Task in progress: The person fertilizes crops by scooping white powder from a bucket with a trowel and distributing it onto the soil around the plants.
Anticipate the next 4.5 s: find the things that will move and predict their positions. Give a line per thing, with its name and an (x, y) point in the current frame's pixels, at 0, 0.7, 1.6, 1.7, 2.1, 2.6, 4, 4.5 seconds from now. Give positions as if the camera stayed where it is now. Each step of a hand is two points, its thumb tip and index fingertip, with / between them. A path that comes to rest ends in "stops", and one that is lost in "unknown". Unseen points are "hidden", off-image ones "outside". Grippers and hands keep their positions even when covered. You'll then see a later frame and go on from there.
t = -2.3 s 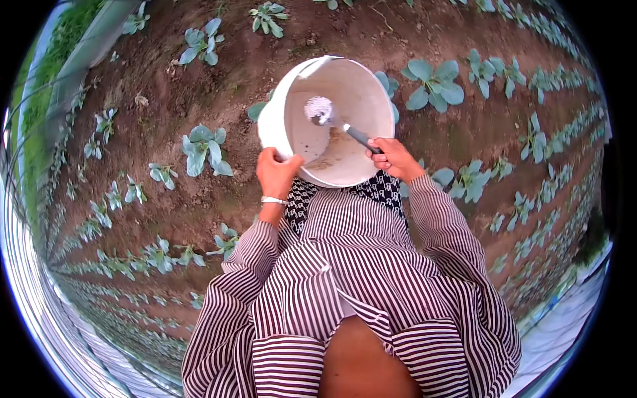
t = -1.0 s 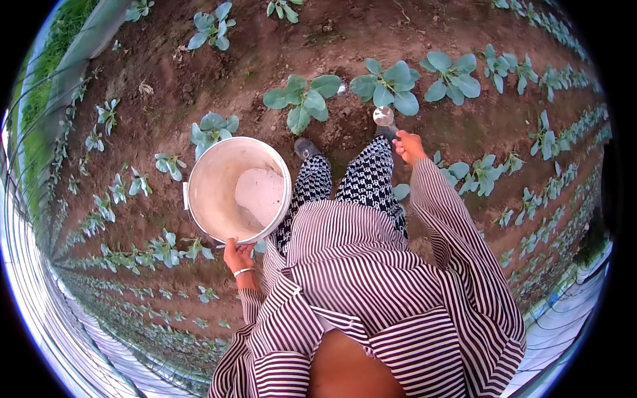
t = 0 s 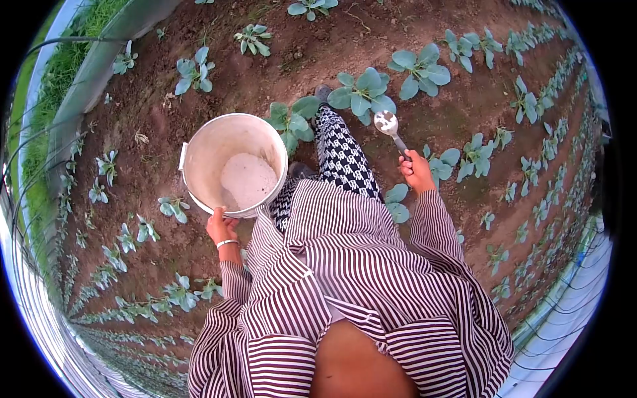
white plastic bucket: (235, 165) (279, 155) (212, 201) (205, 206) (183, 234) (176, 251) (160, 222) (161, 236)
metal scoop with gray handle: (394, 136) (285, 148) (230, 205) (228, 214) (239, 201) (263, 175) (178, 208) (178, 217)
left hand: (220, 206)/(223, 206) (249, 203)/(241, 201) (195, 232)/(189, 233) (189, 238)/(185, 241) (176, 266)/(177, 268) (175, 281)/(179, 281) (156, 255)/(153, 255) (159, 268)/(155, 266)
right hand: (408, 150)/(406, 152) (297, 145)/(301, 150) (254, 215)/(256, 218) (250, 225)/(250, 226) (258, 213)/(258, 214) (270, 183)/(275, 185) (183, 208)/(188, 211) (188, 219)/(191, 222)

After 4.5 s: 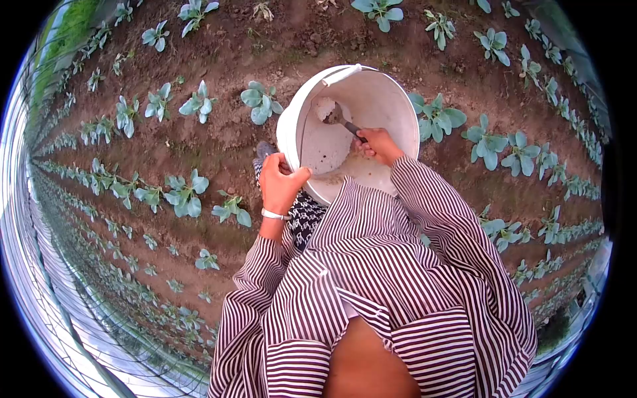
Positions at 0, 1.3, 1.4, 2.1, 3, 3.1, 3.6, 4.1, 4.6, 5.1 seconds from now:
white plastic bucket: (348, 133) (181, 162) (178, 164) (179, 147) (185, 119) (186, 115) (160, 116) (139, 123) (131, 131) (127, 138)
metal scoop with gray handle: (341, 120) (297, 131) (301, 131) (323, 161) (212, 105) (202, 114) (194, 106) (148, 128) (167, 129) (203, 125)
left hand: (300, 169)/(288, 162) (162, 195)/(164, 198) (160, 198)/(162, 201) (163, 179)/(163, 181) (162, 149)/(161, 149) (163, 148)/(160, 147) (140, 144)/(138, 138) (126, 139)/(124, 138) (115, 154)/(116, 155) (113, 162)/(116, 164)
right hand: (360, 133)/(359, 138) (301, 138)/(302, 141) (304, 139)/(306, 141) (330, 168)/(330, 171) (229, 113)/(230, 117) (216, 117)/(219, 121) (199, 112)/(200, 114) (154, 143)/(155, 146) (170, 143)/(172, 145) (203, 135)/(205, 138)

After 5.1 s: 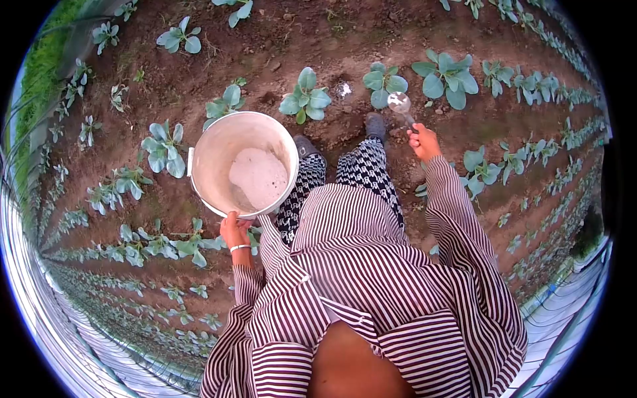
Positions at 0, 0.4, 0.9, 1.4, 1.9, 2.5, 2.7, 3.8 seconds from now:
white plastic bucket: (245, 164) (256, 161) (251, 155) (272, 138) (292, 147) (206, 165) (182, 176) (162, 205)
metal scoop with gray handle: (406, 113) (406, 136) (403, 115) (301, 133) (288, 128) (202, 176) (203, 190) (274, 167)
left hand: (234, 212)/(235, 213) (236, 205)/(234, 206) (234, 200)/(231, 200) (250, 186)/(240, 189) (258, 202)/(246, 197) (185, 200)/(181, 197) (168, 211)/(167, 210) (159, 239)/(163, 238)
right hand: (414, 124)/(414, 127) (416, 143)/(415, 145) (416, 129)/(413, 131) (325, 135)/(325, 140) (301, 134)/(301, 137) (230, 192)/(228, 194) (226, 208)/(226, 207) (283, 174)/(286, 175)

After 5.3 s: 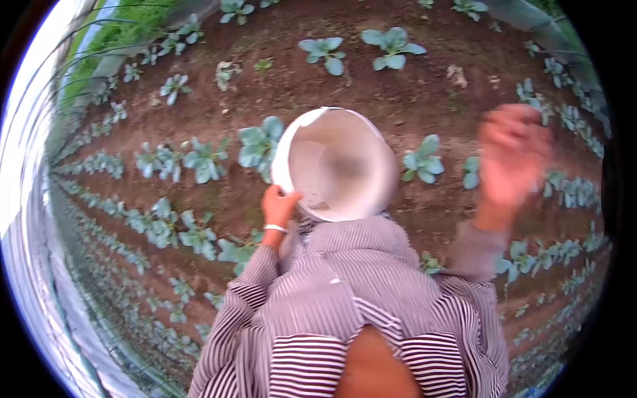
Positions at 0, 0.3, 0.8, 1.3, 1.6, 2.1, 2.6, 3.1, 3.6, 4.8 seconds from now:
white plastic bucket: (334, 164) (338, 174) (299, 176) (234, 177) (217, 172) (198, 191) (197, 195) (202, 187) (207, 184) (186, 169)
metal scoop with gray handle: hidden (352, 175) (317, 172) (241, 173) (241, 176) (310, 182) (312, 189) (315, 192) (311, 210) (211, 161)
left hand: (298, 193)/(286, 196) (296, 199)/(287, 193) (261, 200)/(253, 192) (205, 193)/(200, 190) (191, 197)/(191, 196) (176, 217)/(178, 218) (179, 220)/(179, 222) (180, 212)/(181, 213) (182, 206)/(182, 207) (166, 191)/(163, 189)
right hand: (544, 135)/(535, 108) (387, 158)/(381, 154) (324, 174)/(330, 173) (254, 191)/(259, 186) (255, 198)/(259, 193) (312, 191)/(318, 190) (316, 199)/(318, 201) (319, 204)/(321, 206) (316, 220)/(317, 223) (216, 170)/(224, 170)

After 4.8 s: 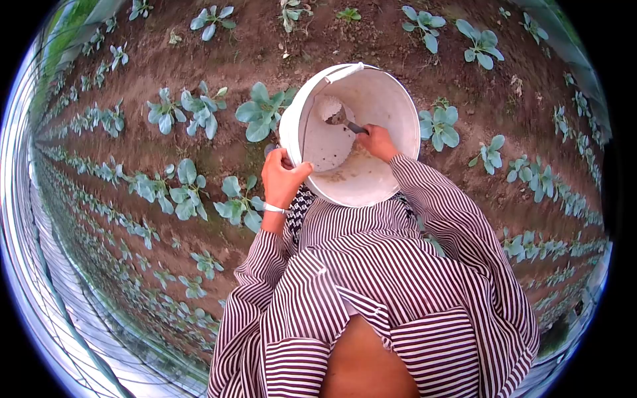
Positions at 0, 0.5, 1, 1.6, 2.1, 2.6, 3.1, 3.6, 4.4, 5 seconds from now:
white plastic bucket: (350, 134) (256, 132) (221, 147) (199, 163) (204, 155) (195, 137) (194, 137) (193, 136) (171, 128) (142, 142)
metal scoop with gray handle: (345, 121) (281, 137) (261, 161) (313, 143) (336, 162) (319, 121) (275, 116) (232, 130) (174, 127) (174, 147)
left hand: (305, 165)/(291, 159) (228, 156)/(219, 155) (191, 172)/(189, 172) (176, 193)/(178, 193) (183, 183)/(182, 185) (174, 169)/(176, 170) (173, 162)/(171, 164) (170, 168)/(165, 164) (151, 151)/(150, 148) (126, 162)/(127, 163)
right hand: (357, 136)/(363, 135) (293, 163)/(301, 157) (273, 186)/(276, 181) (314, 155)/(318, 159) (336, 171)/(339, 172) (323, 137)/(325, 140) (284, 136)/(286, 137) (234, 136)/(242, 138) (181, 140)/(186, 139) (176, 164)/(181, 162)

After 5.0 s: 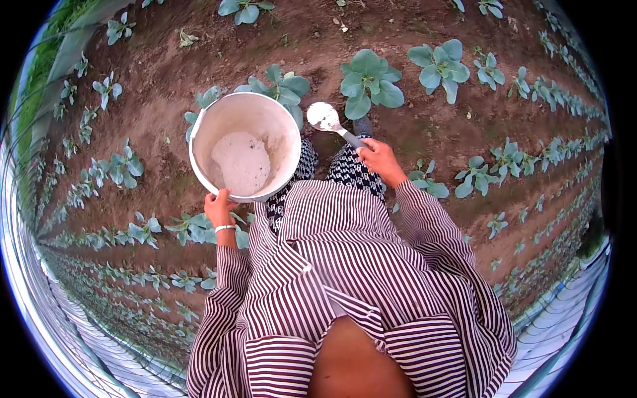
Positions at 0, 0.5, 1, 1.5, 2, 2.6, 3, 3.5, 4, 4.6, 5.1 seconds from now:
white plastic bucket: (246, 147) (218, 178) (212, 162) (220, 128) (246, 110) (184, 137) (160, 159) (146, 188) (158, 206) (162, 201) (142, 186)
metal scoop with gray handle: (339, 129) (354, 111) (354, 101) (324, 86) (270, 105) (205, 121) (171, 163) (225, 152) (236, 119) (251, 117) (262, 147)
left hand: (224, 188)/(222, 191) (208, 220)/(212, 220) (201, 202)/(204, 204) (196, 169)/(195, 171) (212, 158)/(202, 153) (166, 169)/(160, 164) (141, 188)/(141, 186) (136, 219)/(138, 220) (149, 237)/(153, 234) (154, 231)/(159, 229) (139, 217)/(142, 217)
right hand: (360, 150)/(357, 147) (359, 120)/(362, 123) (365, 119)/(365, 120) (344, 110)/(343, 105) (273, 112)/(282, 111) (221, 135)/(226, 134) (185, 183)/(187, 177) (233, 167)/(237, 165) (243, 132)/(246, 128) (252, 120)/(254, 122) (264, 153)/(266, 155)

